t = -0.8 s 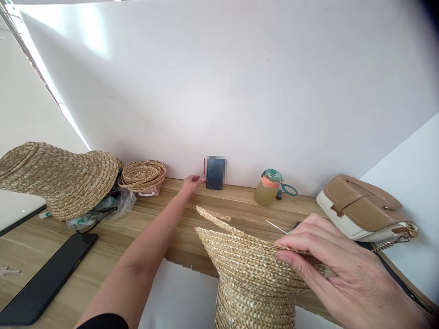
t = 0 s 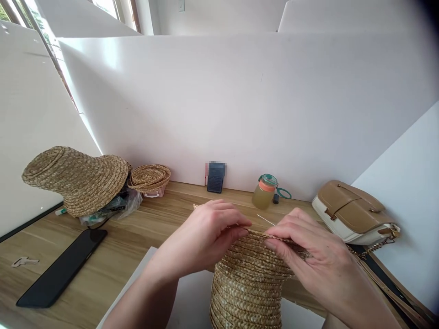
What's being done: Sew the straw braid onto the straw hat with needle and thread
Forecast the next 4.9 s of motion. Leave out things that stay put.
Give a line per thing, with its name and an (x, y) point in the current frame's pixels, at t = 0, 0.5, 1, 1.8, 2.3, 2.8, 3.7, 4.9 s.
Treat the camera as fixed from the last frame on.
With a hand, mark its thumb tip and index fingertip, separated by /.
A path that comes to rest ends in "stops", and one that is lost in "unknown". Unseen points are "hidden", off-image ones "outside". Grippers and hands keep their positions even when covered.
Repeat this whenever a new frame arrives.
woven straw hat: (247, 277) (241, 272) (241, 275) (246, 277) (268, 243) (266, 245) (260, 246) (259, 248)
sewing needle with thread: (266, 220) (260, 215) (258, 212) (262, 214) (328, 206) (287, 244) (274, 245) (271, 242)
left hand: (246, 229)/(254, 230) (245, 222)/(242, 233) (248, 228)/(247, 234) (250, 229)/(256, 230) (257, 238)/(274, 246) stops
right hand: (272, 238)/(269, 247) (265, 228)/(264, 237) (264, 226)/(259, 231) (268, 229)/(265, 238) (321, 221)/(318, 191) (314, 251)/(295, 247) (305, 252)/(278, 255) (306, 248)/(282, 259)

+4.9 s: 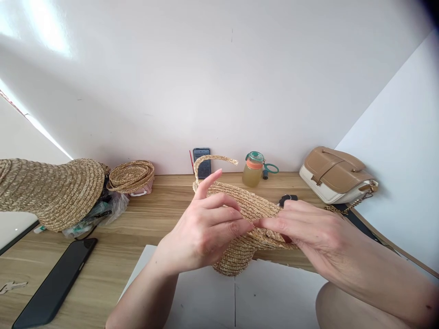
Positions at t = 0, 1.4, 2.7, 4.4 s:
woven straw hat: (243, 234) (245, 261) (219, 242) (211, 238)
sewing needle with thread: (255, 226) hidden hidden (245, 174)
left hand: (238, 225)/(257, 230) (254, 212)/(257, 211) unknown
right hand: (290, 226)/(267, 240) (265, 210)/(254, 217) (260, 221)/(258, 221) (248, 174)/(243, 177)

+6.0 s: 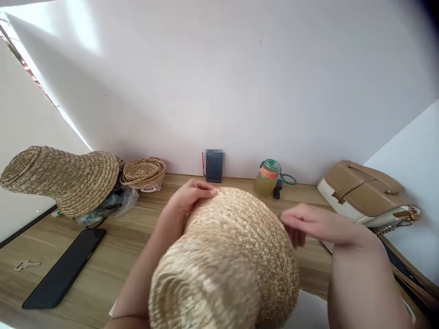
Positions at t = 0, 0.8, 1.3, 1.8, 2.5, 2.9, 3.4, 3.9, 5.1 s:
woven straw hat: (230, 263) (250, 272) (251, 273) stops
sewing needle with thread: hidden hidden (271, 199) (288, 188) (278, 187) (274, 191) (263, 198) (320, 170) (253, 209)
left hand: (219, 195)/(217, 194) (244, 210)/(244, 215) (248, 212)/(244, 216) (250, 214)/(249, 217) (250, 214)/(248, 217) (250, 215)/(249, 218) (249, 214)/(248, 217) (246, 215)/(245, 218) (246, 212)/(245, 217)
right hand: (283, 224)/(292, 232) (246, 207)/(243, 212) (272, 200)/(269, 202) (294, 187)/(283, 190) (280, 184)/(278, 190) (278, 191)/(268, 189) (259, 199)/(263, 204) (328, 173)/(328, 179) (262, 209)/(258, 217)

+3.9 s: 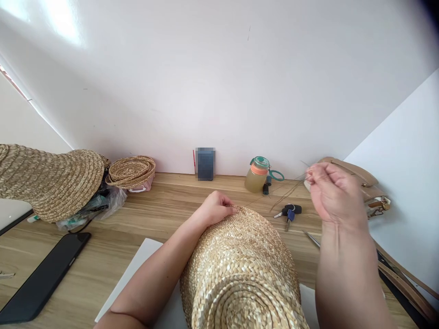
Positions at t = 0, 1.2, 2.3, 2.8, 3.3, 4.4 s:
sewing needle with thread: (305, 165) (243, 205) stops
right hand: (312, 168)/(312, 174) (251, 205)/(248, 213) (253, 208)/(245, 215) (253, 208)/(245, 215) (251, 208)/(246, 216) (250, 208)/(243, 206)

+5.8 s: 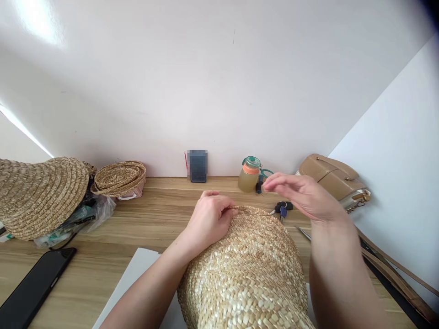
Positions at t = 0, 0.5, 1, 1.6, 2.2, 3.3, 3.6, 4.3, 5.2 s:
sewing needle with thread: hidden hidden hidden (257, 171) (302, 161) (249, 190) (263, 191) (262, 186) (258, 188)
left hand: (235, 210)/(238, 215) (234, 211)/(235, 217) (234, 214)/(232, 220) (234, 212)/(237, 217) (237, 214)/(238, 219) (231, 208)/(228, 214) stops
right hand: (274, 189)/(265, 191) (237, 205)/(243, 212) (233, 205)/(236, 209) (254, 175)/(258, 177) (296, 162)/(302, 169) (250, 189)/(252, 196) (268, 190)/(264, 196) (264, 182)/(259, 185) (261, 185)/(266, 197)

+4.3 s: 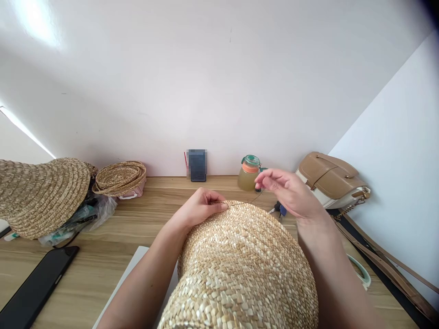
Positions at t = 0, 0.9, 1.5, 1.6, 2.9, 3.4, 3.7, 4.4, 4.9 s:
woven straw hat: (244, 270) (242, 271) (243, 270) (242, 270) (211, 268) (190, 272) (189, 272) (187, 273) (191, 274)
sewing needle with thread: (259, 184) (256, 186) (235, 201) (236, 200) (298, 156) (244, 183) (249, 175) (241, 180) (241, 177)
left hand: (230, 208)/(228, 213) (229, 208)/(227, 213) (229, 207)/(228, 212) (229, 207)/(228, 212) (200, 198)/(201, 194) (196, 200)/(190, 204) (200, 200)/(191, 208) (206, 205)/(190, 211) (204, 203)/(198, 209)
right hand: (261, 180)/(256, 183) (259, 183)/(264, 195) (237, 202)/(238, 205) (237, 201)/(240, 205) (309, 155)/(302, 171) (251, 180)/(246, 182) (249, 173)/(244, 172) (242, 177)/(243, 177) (240, 183)/(237, 171)

